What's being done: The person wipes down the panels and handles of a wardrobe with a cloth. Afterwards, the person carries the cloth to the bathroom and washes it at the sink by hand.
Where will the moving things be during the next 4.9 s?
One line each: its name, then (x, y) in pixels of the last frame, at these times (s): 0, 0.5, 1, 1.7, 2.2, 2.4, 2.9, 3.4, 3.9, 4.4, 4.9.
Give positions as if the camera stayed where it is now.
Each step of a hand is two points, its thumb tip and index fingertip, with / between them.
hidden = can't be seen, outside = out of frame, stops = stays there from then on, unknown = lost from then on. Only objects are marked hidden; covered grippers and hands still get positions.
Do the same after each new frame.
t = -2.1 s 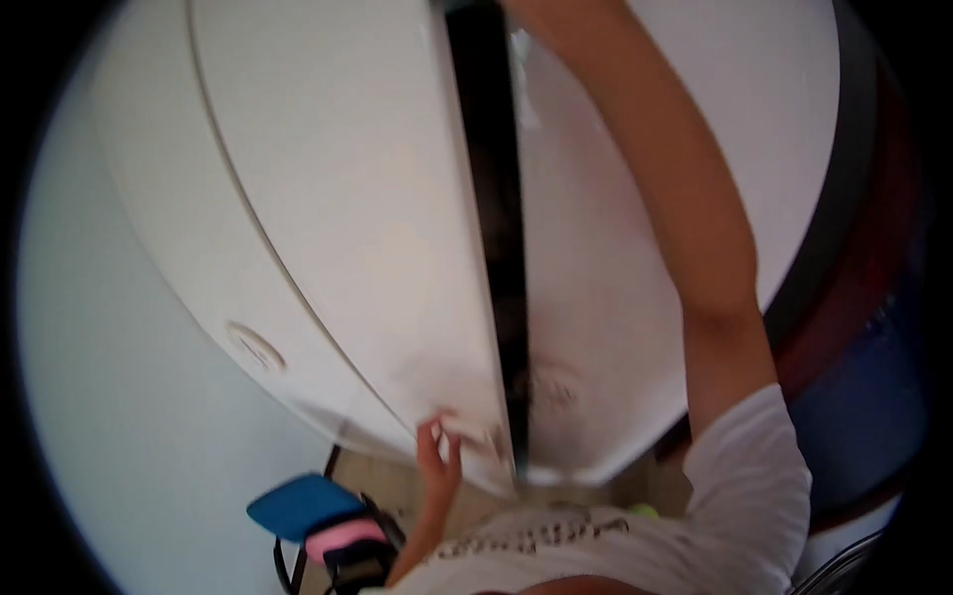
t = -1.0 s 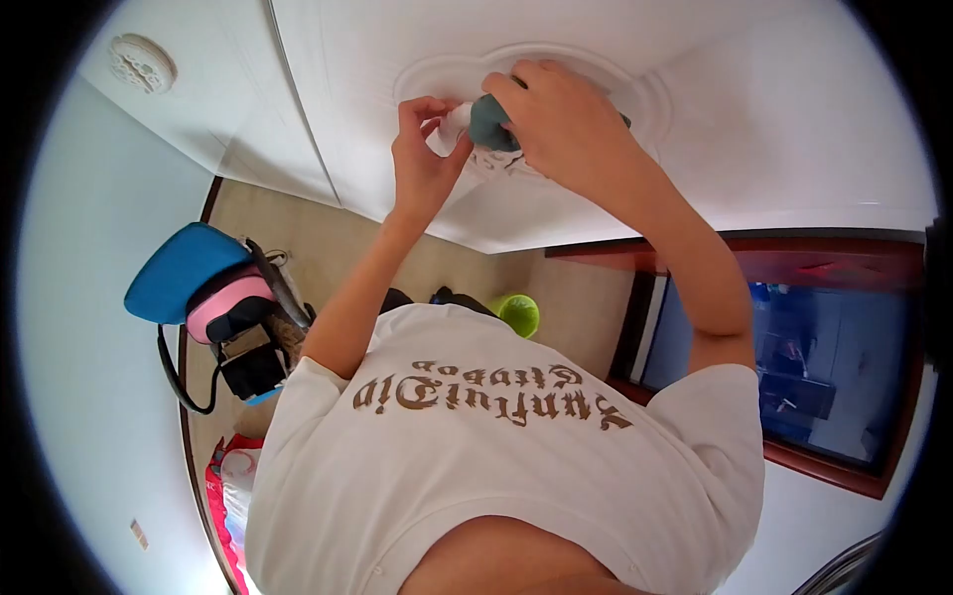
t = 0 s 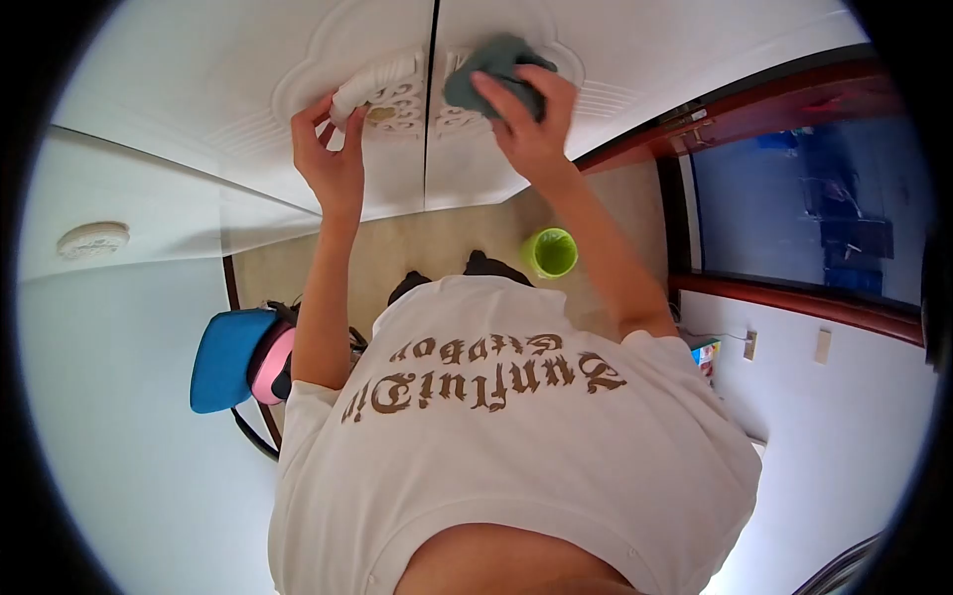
gray-green cleaning cloth: (493, 74) (481, 120) (471, 77) (496, 30) (481, 41) (487, 42) (476, 35) (503, 43) (537, 64) (551, 113) (511, 168)
left hand: (361, 109)/(332, 100) (402, 165)/(377, 120) (416, 170)/(388, 120) (408, 171)/(389, 122) (399, 171)/(388, 130) (398, 172)/(389, 135) (402, 172)/(391, 133) (405, 173)/(396, 135) (412, 169)/(408, 134) (423, 165)/(419, 131) (420, 166)/(420, 141)
right hand: (501, 104)/(482, 83) (468, 148)/(439, 141) (477, 102)/(453, 75) (499, 55)/(474, 34) (503, 76)/(455, 40) (512, 63)/(457, 39) (494, 54)/(443, 39) (519, 64)/(472, 45) (549, 88)/(520, 53) (545, 130)/(541, 99) (511, 173)/(512, 150)

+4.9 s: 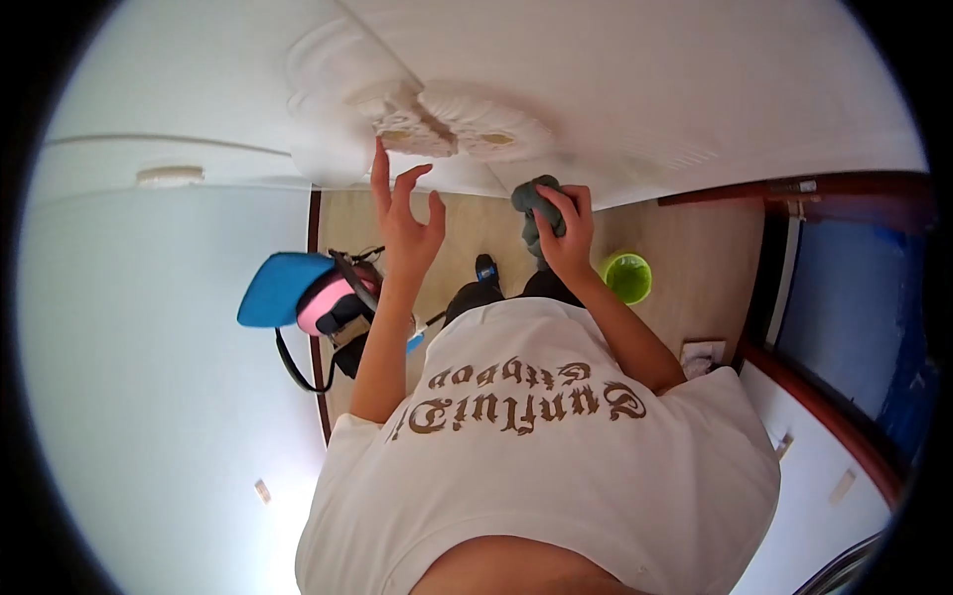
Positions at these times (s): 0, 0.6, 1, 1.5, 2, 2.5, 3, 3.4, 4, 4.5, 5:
gray-green cleaning cloth: (538, 208) (374, 147) (352, 172) (293, 159) (314, 167) (348, 177) (377, 186) (415, 192) (439, 189) (410, 194) (391, 193)
left hand: (429, 193)/(429, 169) (429, 266)/(427, 249) (408, 299)/(406, 286) (411, 309)/(408, 297) (370, 289)/(362, 279) (395, 245)/(397, 237) (412, 266)/(414, 256) (418, 289)/(422, 279) (421, 279)/(422, 271) (419, 263)/(424, 251) (417, 260)/(422, 243)
right hand: (540, 213)/(540, 190) (386, 159)/(342, 166) (368, 183)/(335, 193) (302, 163)/(279, 173) (315, 175)/(304, 179) (348, 182)/(337, 185) (375, 190)/(364, 194) (413, 201)/(402, 201) (439, 202)/(432, 199) (411, 206)/(404, 204) (394, 205)/(387, 204)

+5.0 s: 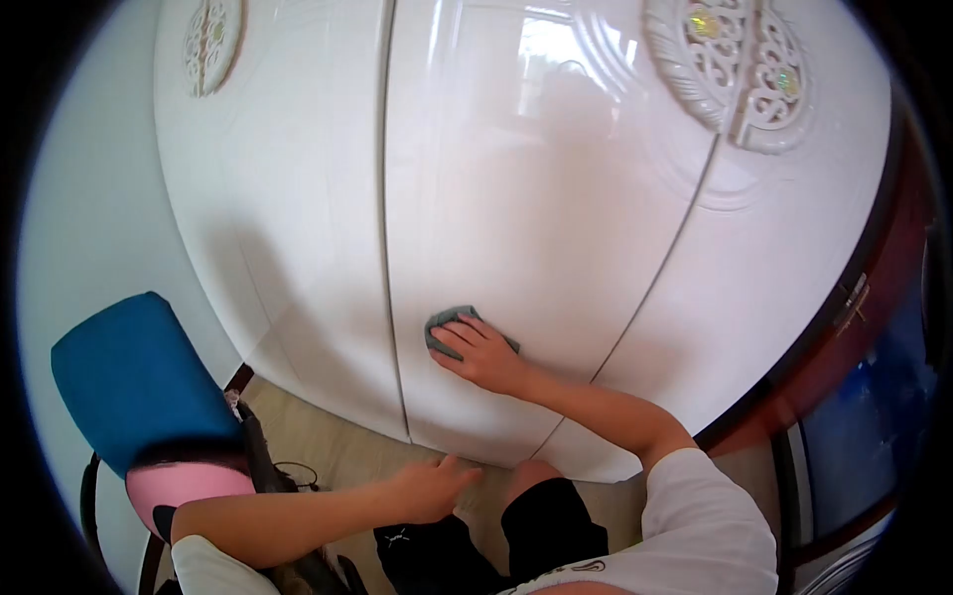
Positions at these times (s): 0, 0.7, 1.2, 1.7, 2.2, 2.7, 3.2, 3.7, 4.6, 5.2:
gray-green cleaning cloth: (462, 330) (614, 105) (686, 155) (746, 193) (818, 258) (804, 259) (794, 238) (682, 177) (766, 219) (814, 305)
left hand: (453, 504)/(480, 468) (443, 535)/(458, 515) (449, 534)/(464, 517) (434, 525)/(439, 508) (439, 520)/(441, 501) (456, 524)/(468, 508) (577, 524)/(583, 515) (590, 515)/(588, 501) (552, 500)/(545, 483) (563, 506)/(557, 492)
right hand: (453, 361)/(441, 353) (617, 123)/(606, 88) (682, 166)/(684, 141) (742, 205)/(752, 183) (817, 265)/(832, 243) (808, 256)/(820, 238) (788, 235)/(798, 218) (652, 192)/(659, 169) (754, 227)/(762, 208) (809, 301)/(822, 293)

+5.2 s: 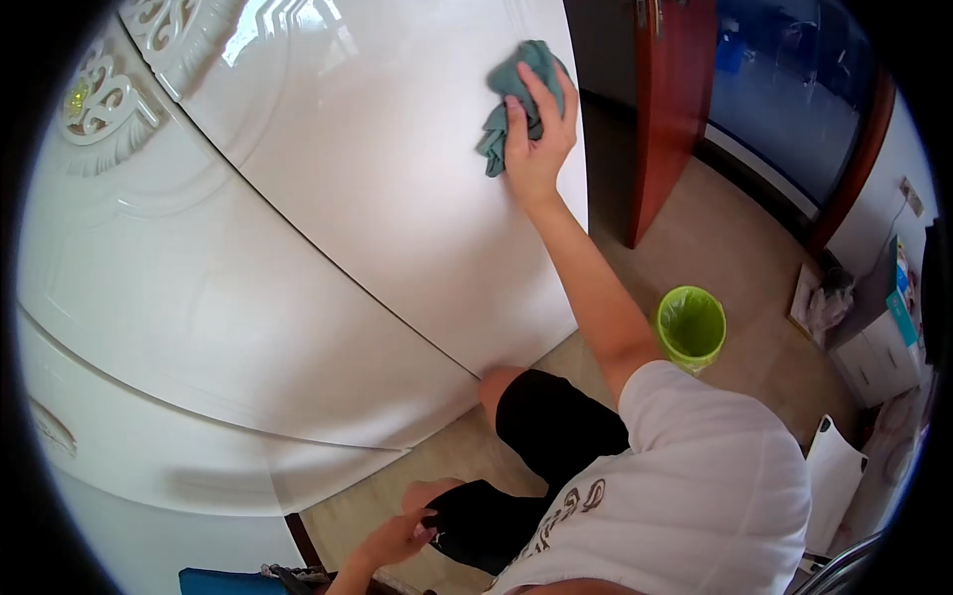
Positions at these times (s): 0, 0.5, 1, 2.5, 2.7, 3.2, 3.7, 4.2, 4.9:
gray-green cleaning cloth: (520, 101) (472, 143) (448, 144) (531, 139) (604, 161) (599, 160) (360, 332) (371, 338) (563, 223)
left hand: (435, 534)/(433, 515) (422, 533)/(420, 511) (485, 520)/(481, 496) (478, 513)/(463, 482) (485, 516)/(472, 490) (500, 511)/(486, 484) (486, 520)/(475, 499) (476, 521)/(461, 496) (486, 515)/(473, 489)
right hand: (509, 101)/(515, 72) (464, 142)/(470, 111) (445, 151)/(442, 115) (523, 172)/(515, 142) (597, 170)/(609, 139) (589, 170)/(606, 139) (373, 360)/(347, 358) (380, 361)/(353, 360) (550, 239)/(565, 206)

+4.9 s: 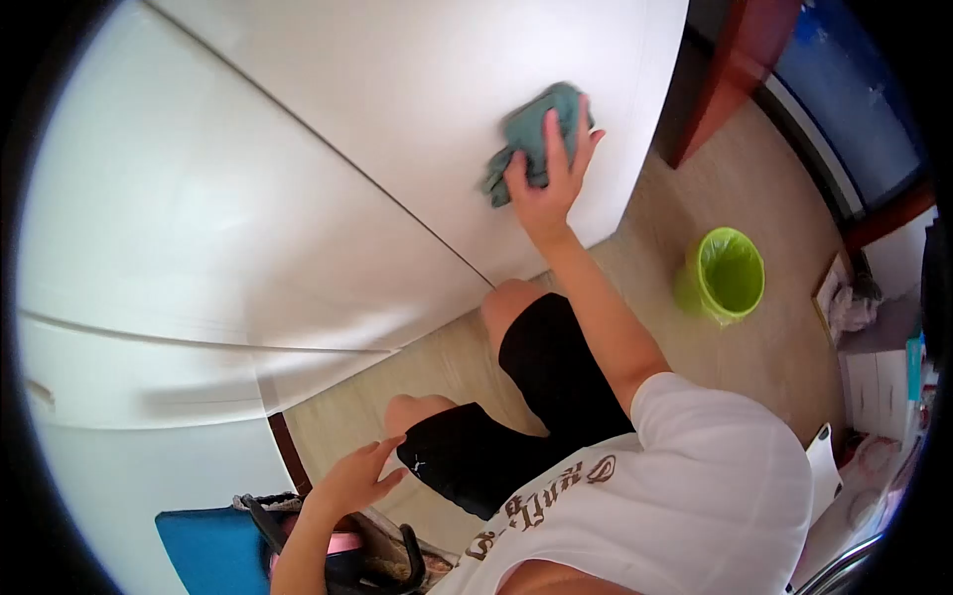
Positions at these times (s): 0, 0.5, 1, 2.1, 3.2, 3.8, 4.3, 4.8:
gray-green cleaning cloth: (536, 137) (563, 161) (368, 250) (450, 310) (553, 261) (513, 207) (451, 216) (476, 292)
left hand: (404, 473)/(399, 439) (392, 467)/(389, 429) (383, 477)/(378, 447) (392, 482)/(395, 458) (384, 477)/(389, 440) (393, 491)/(396, 458) (394, 493)/(396, 457) (394, 480)/(396, 446)
right hand: (519, 156)/(540, 115) (542, 167)/(583, 134) (372, 278)/(347, 268) (462, 327)/(450, 327) (564, 274)/(554, 275) (538, 226)/(513, 240) (467, 235)/(446, 250) (488, 307)/(478, 311)

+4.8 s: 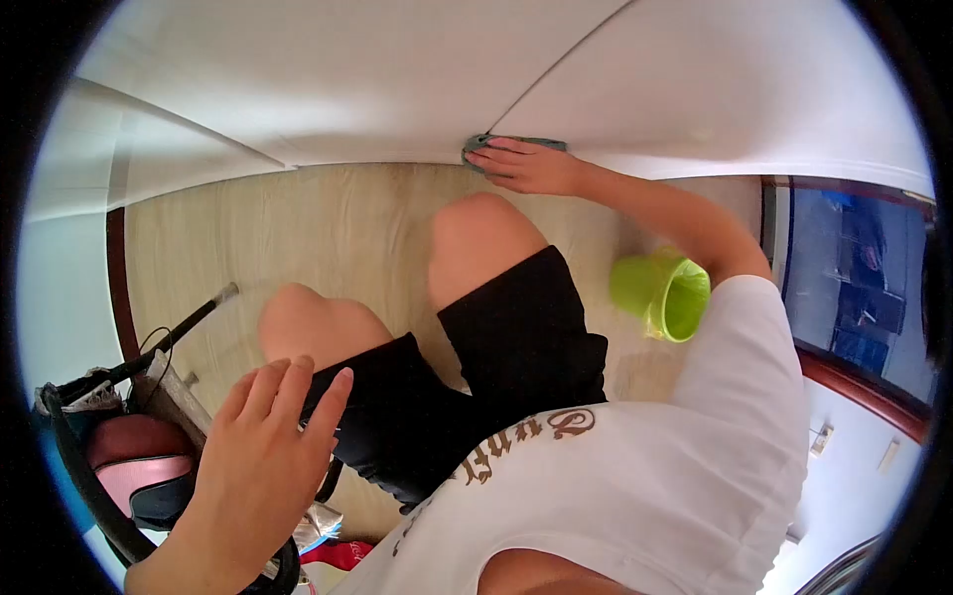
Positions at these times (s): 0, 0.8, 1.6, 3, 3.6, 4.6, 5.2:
gray-green cleaning cloth: (506, 147) (460, 100) (560, 63) (302, 170) (305, 174) (438, 163) (573, 177)
left hand: (317, 443)/(337, 374) (681, 134)/(744, 135) (373, 163)/(364, 156) (320, 260)/(308, 258) (314, 272)/(307, 265) (384, 223)/(379, 213) (426, 205)/(422, 199)
right hand: (507, 174)/(492, 171) (505, 140)/(481, 133) (552, 88)/(506, 80) (309, 197)/(304, 190) (302, 195)/(290, 186) (450, 185)/(429, 175) (556, 196)/(550, 186)

